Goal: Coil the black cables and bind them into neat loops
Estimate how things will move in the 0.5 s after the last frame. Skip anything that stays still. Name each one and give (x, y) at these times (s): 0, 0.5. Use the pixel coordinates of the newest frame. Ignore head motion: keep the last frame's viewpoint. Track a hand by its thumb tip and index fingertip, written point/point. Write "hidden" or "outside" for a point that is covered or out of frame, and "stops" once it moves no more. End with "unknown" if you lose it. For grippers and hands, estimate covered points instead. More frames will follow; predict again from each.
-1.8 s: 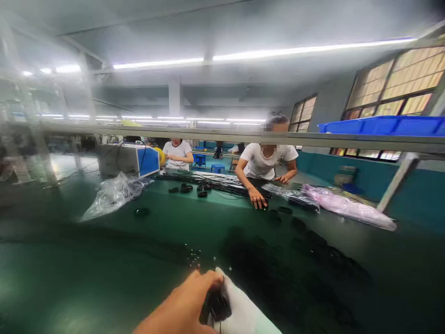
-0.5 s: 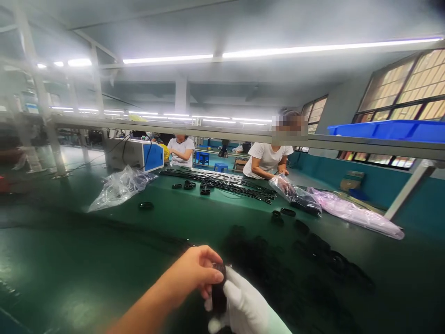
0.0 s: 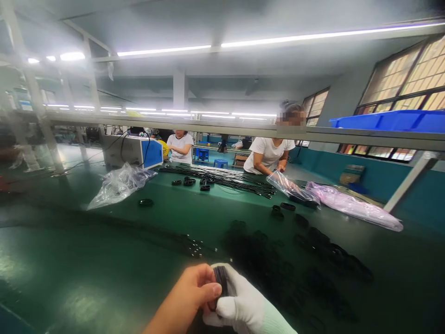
black cable coil: (220, 284) (212, 289)
left hand: (222, 289)/(216, 289) (201, 283)/(217, 275)

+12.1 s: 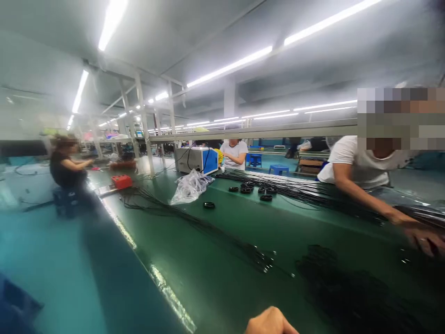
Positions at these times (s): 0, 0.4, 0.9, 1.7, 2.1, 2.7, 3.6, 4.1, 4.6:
black cable coil: hidden outside outside outside outside outside (338, 307) (337, 327) (312, 330)

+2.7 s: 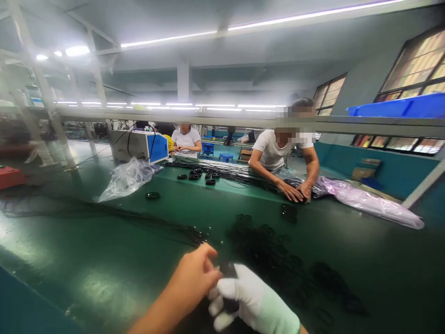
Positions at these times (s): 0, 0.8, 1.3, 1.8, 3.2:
black cable coil: (229, 287) (246, 255) (240, 271) (228, 278) (228, 276)
left hand: (212, 268)/(213, 262) (237, 264)/(228, 274) unknown
right hand: (223, 282)/(216, 278) (234, 262)/(239, 255) (233, 294)/(229, 274) (221, 297)/(216, 250) (231, 259)/(215, 266)

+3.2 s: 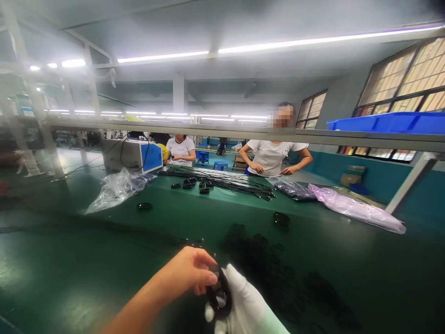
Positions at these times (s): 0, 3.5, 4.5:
left hand: (215, 279)/(217, 270) (80, 218)/(75, 217) (95, 220)/(94, 221)

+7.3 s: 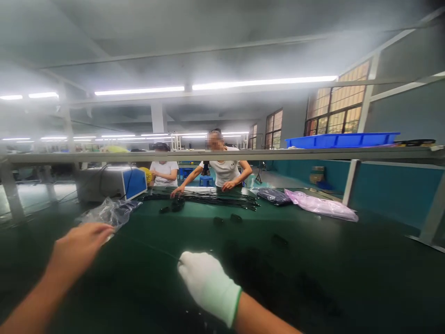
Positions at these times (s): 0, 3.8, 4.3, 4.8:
black cable: (149, 246) (239, 317) (231, 323) (234, 317)
left hand: (109, 230)/(113, 230) outside unknown
right hand: (183, 275)/(179, 281) (231, 304)/(219, 297) (235, 321)/(218, 320) (224, 307)/(215, 299)

